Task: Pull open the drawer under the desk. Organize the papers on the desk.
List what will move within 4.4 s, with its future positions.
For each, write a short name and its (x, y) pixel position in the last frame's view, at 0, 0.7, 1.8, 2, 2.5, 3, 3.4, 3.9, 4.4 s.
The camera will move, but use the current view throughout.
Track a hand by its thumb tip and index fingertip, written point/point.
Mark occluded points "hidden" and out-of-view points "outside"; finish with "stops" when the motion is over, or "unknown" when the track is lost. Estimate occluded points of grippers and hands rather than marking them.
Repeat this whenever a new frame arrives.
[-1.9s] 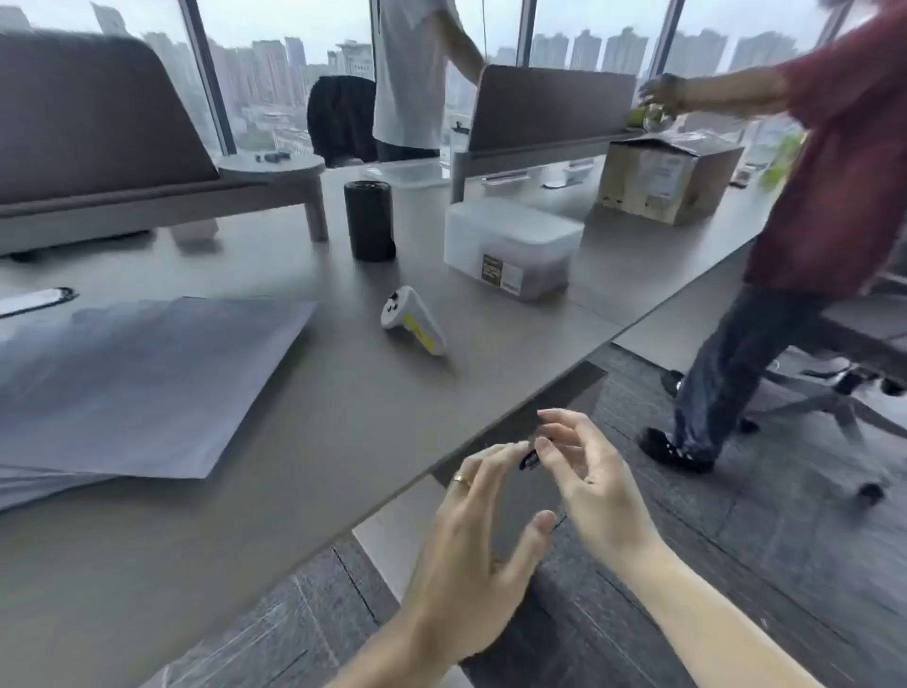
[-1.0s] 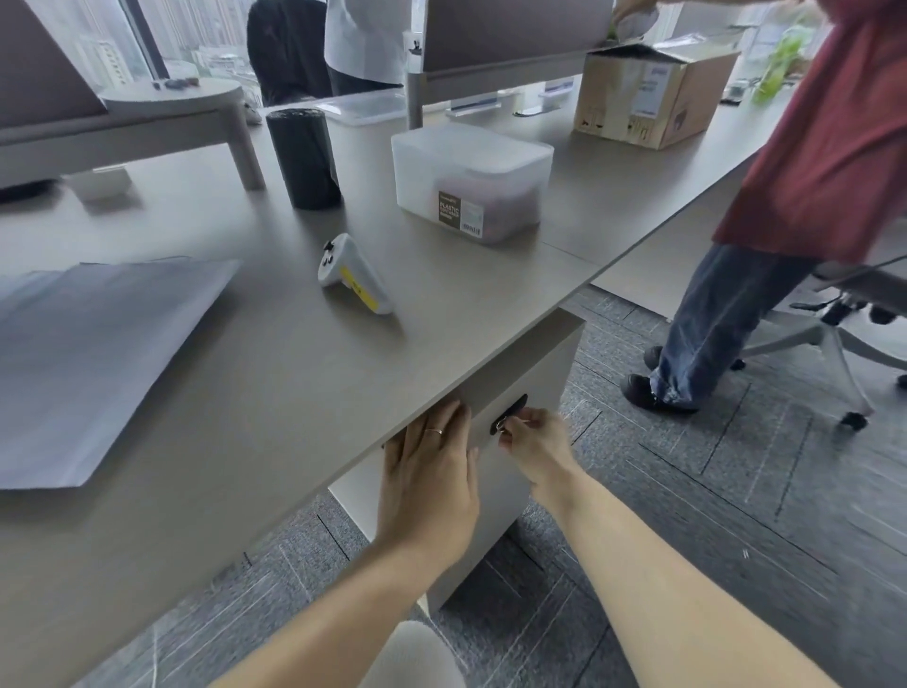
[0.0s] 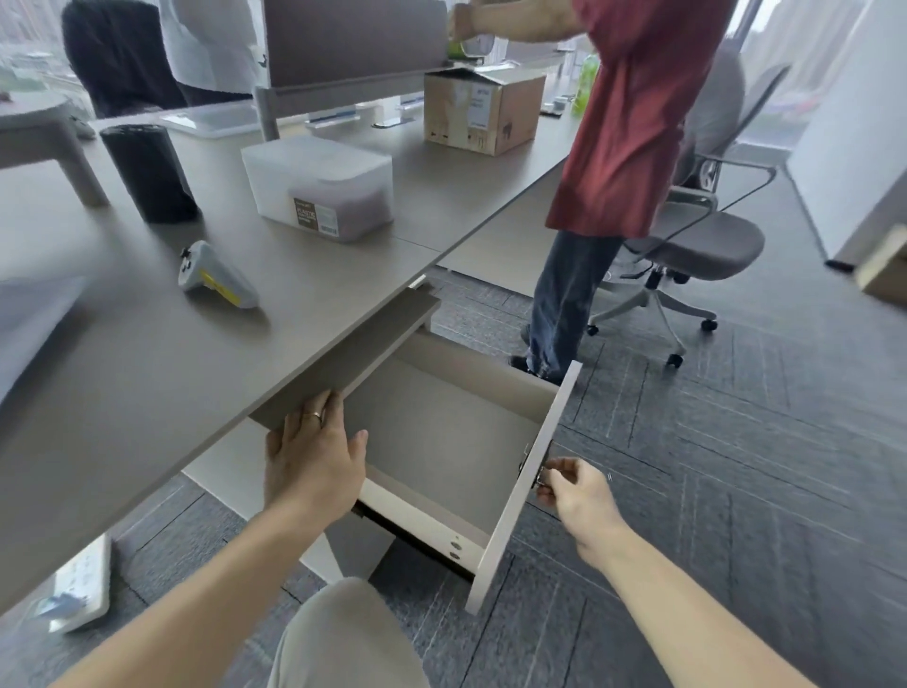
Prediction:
grey desk drawer: (461, 461) (374, 402) hidden hidden hidden hidden hidden hidden hidden
stack of white papers: (25, 323) (25, 323) outside outside outside outside outside outside outside
left hand: (360, 427)/(334, 392) outside outside outside outside outside unknown
right hand: (551, 477)/(543, 474) (118, 280)/(142, 264) outside outside outside outside outside outside outside

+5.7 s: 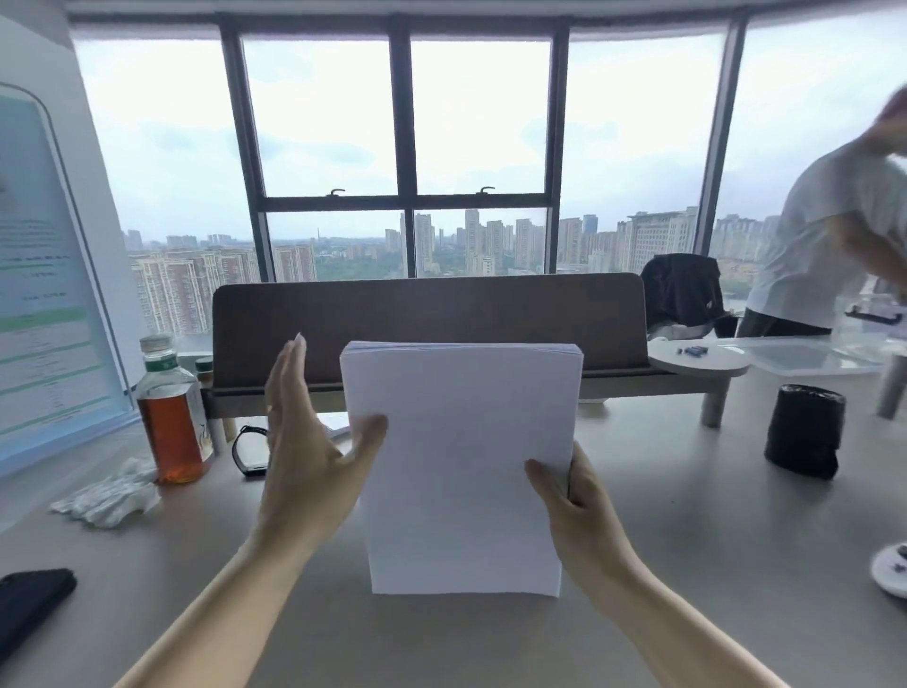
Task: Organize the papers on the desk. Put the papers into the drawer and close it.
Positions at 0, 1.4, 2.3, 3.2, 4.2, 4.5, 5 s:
stack of white papers: (462, 465) (465, 458) (466, 457) (699, 416) hidden hidden outside
left hand: (379, 414)/(312, 346) (388, 506)/(399, 482) (390, 512)/(399, 486) (601, 464)/(613, 433) outside outside outside
right hand: (536, 468)/(524, 441) (530, 506)/(519, 468) (532, 477)/(521, 446) (837, 519)/(809, 497) unknown

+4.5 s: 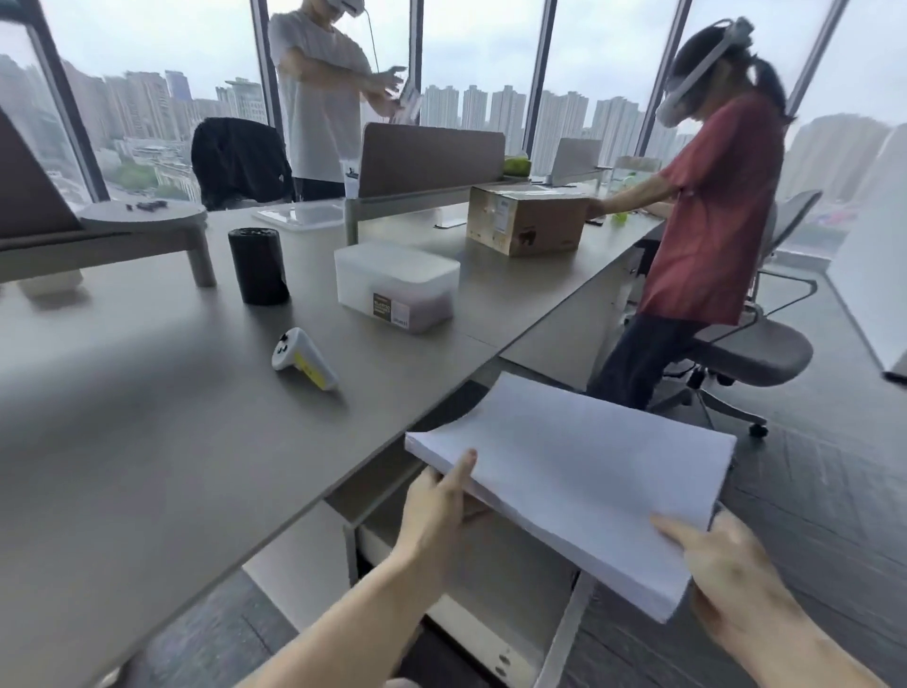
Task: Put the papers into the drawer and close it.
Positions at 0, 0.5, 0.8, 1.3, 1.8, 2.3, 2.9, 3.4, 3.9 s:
grey desk drawer: (503, 589) (503, 589) (503, 589) (503, 589) (503, 589) (498, 558) (462, 507) (443, 472) (428, 465)
stack of white papers: (581, 475) (535, 514) (485, 512) (470, 527) (473, 530) (475, 531) (475, 531) hidden hidden
left hand: (480, 452)/(480, 464) (445, 496)/(419, 442) (427, 493)/(420, 440) (430, 499)/(422, 440) (429, 500)/(421, 440) (433, 490)/(411, 438) (434, 483)/(414, 439) stops
right hand: (646, 518)/(643, 501) (591, 536)/(585, 524) (522, 520)/(519, 513) (504, 541)/(508, 542) (513, 545)/(548, 554) (580, 512)/(622, 502) (501, 474)/(519, 457) (445, 459)/(459, 430) (482, 430)/(493, 407)

